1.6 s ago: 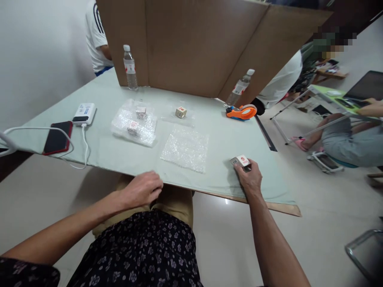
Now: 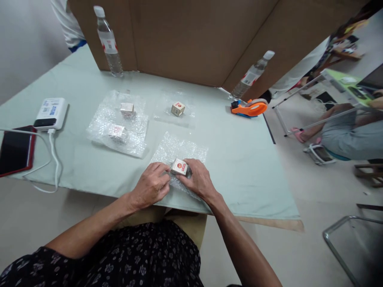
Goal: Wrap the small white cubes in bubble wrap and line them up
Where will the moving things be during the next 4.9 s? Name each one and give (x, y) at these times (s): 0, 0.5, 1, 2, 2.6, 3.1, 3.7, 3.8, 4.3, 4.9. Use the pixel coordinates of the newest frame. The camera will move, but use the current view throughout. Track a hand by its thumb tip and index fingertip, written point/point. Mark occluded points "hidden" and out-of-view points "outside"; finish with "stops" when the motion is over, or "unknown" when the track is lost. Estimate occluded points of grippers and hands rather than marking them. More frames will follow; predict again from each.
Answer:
left hand: (167, 180)/(169, 182) (170, 172)/(170, 174) (178, 165)/(175, 169) (176, 167)/(174, 172) (175, 167)/(176, 166) (158, 162)/(158, 164) (158, 165)/(154, 163) (158, 165)/(154, 165) (170, 165)/(168, 161) (176, 171)/(179, 172)
right hand: (178, 173)/(180, 163) (185, 177)/(187, 156) (185, 168)/(185, 171) (182, 168)/(184, 173) (186, 180)/(179, 173) (174, 176)/(172, 169) (178, 172)/(171, 169) (178, 172)/(171, 170) (178, 173)/(172, 170) (195, 181)/(192, 175)

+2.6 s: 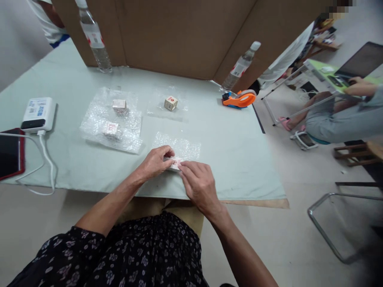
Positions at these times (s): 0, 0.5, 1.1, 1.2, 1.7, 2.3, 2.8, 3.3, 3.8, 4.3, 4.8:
left hand: (173, 160)/(173, 159) (156, 157)/(157, 159) (156, 159)/(152, 158) (156, 159)/(152, 160) (168, 159)/(165, 154) (174, 163)/(177, 165) (177, 166)/(179, 166) (178, 167)/(179, 168) (179, 166)/(183, 160) (180, 164)/(178, 157) (177, 167)/(182, 157)
right hand: (184, 172)/(177, 165) (172, 168)/(171, 162) (176, 164)/(170, 163) (176, 165)/(169, 163) (176, 165)/(171, 163) (192, 171)/(189, 166) (189, 166)/(200, 157) (187, 161)/(191, 154) (181, 167)/(181, 153) (184, 171)/(180, 150) (189, 160)/(183, 156)

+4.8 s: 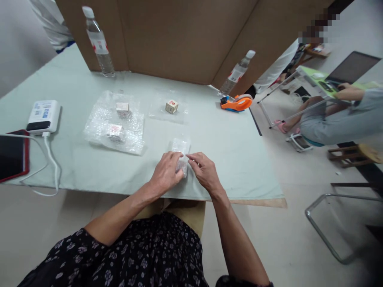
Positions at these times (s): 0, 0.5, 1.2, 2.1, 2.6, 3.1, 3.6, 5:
clear bubble wrap sheet: (181, 156) (181, 154) (182, 161) (178, 164) (174, 164) stops
left hand: (179, 168)/(184, 158) (180, 168)/(184, 164) (180, 168)/(183, 162) (174, 170)/(179, 156) (177, 164)/(173, 144) (177, 166)/(176, 146) (176, 166)/(177, 150) (175, 167)/(176, 145)
right hand: (190, 160)/(184, 157) (189, 148)/(189, 147) (182, 154)/(181, 155) (181, 164)/(178, 157) (179, 159)/(177, 157) (180, 149)/(181, 153) (180, 166)/(176, 165) (179, 155)/(177, 153)

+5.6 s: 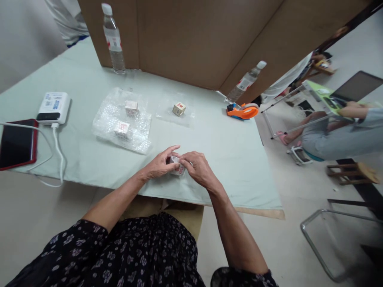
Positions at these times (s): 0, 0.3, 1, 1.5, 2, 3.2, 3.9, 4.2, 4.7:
small white cube with red print: (178, 167) (179, 166) (193, 159) (219, 137) stops
clear bubble wrap sheet: (178, 166) (179, 165) (193, 159) (219, 137) stops
small cream cube with red print: (179, 109) (179, 109) (179, 109) (179, 109) (179, 109) (183, 165) (180, 164) (184, 164) (184, 167)
clear bubble wrap sheet: (177, 110) (177, 110) (177, 110) (177, 110) (177, 110) (181, 159) (181, 160) (184, 156) (185, 156)
left hand: (180, 165)/(180, 147) (179, 165)/(180, 147) (189, 160)/(183, 141) (186, 155)/(191, 151) (186, 156)/(192, 152) (170, 180)/(171, 182) (171, 180)/(173, 182) (174, 166)/(178, 166) (177, 162)/(180, 165)
right hand: (181, 161)/(178, 166) (184, 170)/(185, 154) (192, 162)/(192, 146) (219, 136)/(221, 130) (185, 115)/(189, 108) (184, 170)/(182, 158) (181, 170)/(180, 157) (192, 169)/(188, 157) (189, 167)/(190, 169)

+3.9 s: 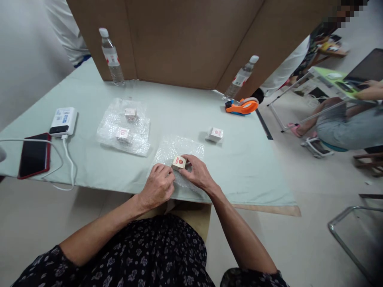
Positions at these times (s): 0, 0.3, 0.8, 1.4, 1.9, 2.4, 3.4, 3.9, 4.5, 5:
clear bubble wrap sheet: (179, 159) (181, 155) (182, 155) (180, 156) (178, 157) (180, 158) (187, 158) (189, 161) (183, 160) (181, 158)
left hand: (171, 179)/(173, 181) (173, 165)/(177, 165) (176, 162)/(178, 164) (174, 162)/(176, 161) (160, 163)/(152, 159) (163, 162)/(159, 164) (177, 167)/(182, 170) (178, 171)/(183, 168) stops
right hand: (181, 169)/(179, 157) (190, 167)/(186, 155) (188, 165)/(189, 168) (182, 173)/(177, 167) (177, 171)/(174, 165) (176, 171)/(174, 166) (187, 177)/(178, 172) (199, 174)/(204, 169) (191, 164)/(197, 174) (186, 166)/(183, 168)

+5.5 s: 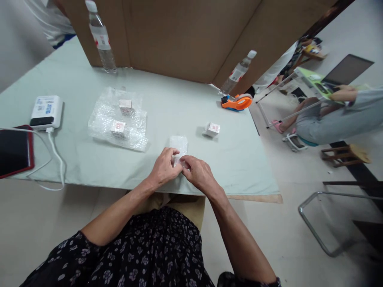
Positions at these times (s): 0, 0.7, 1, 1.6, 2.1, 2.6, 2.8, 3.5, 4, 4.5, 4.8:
clear bubble wrap sheet: (178, 151) (180, 153) (181, 154) (180, 159) (180, 164) (180, 160) stops
right hand: (182, 166)/(178, 163) (187, 155)/(180, 154) (185, 148)/(186, 145) (182, 150)/(181, 152) (181, 170)/(179, 157) (181, 163)/(180, 157) (180, 161)/(179, 158) (183, 148)/(181, 150) (189, 151)/(188, 145) (182, 157)/(177, 154) (181, 157)/(175, 152)

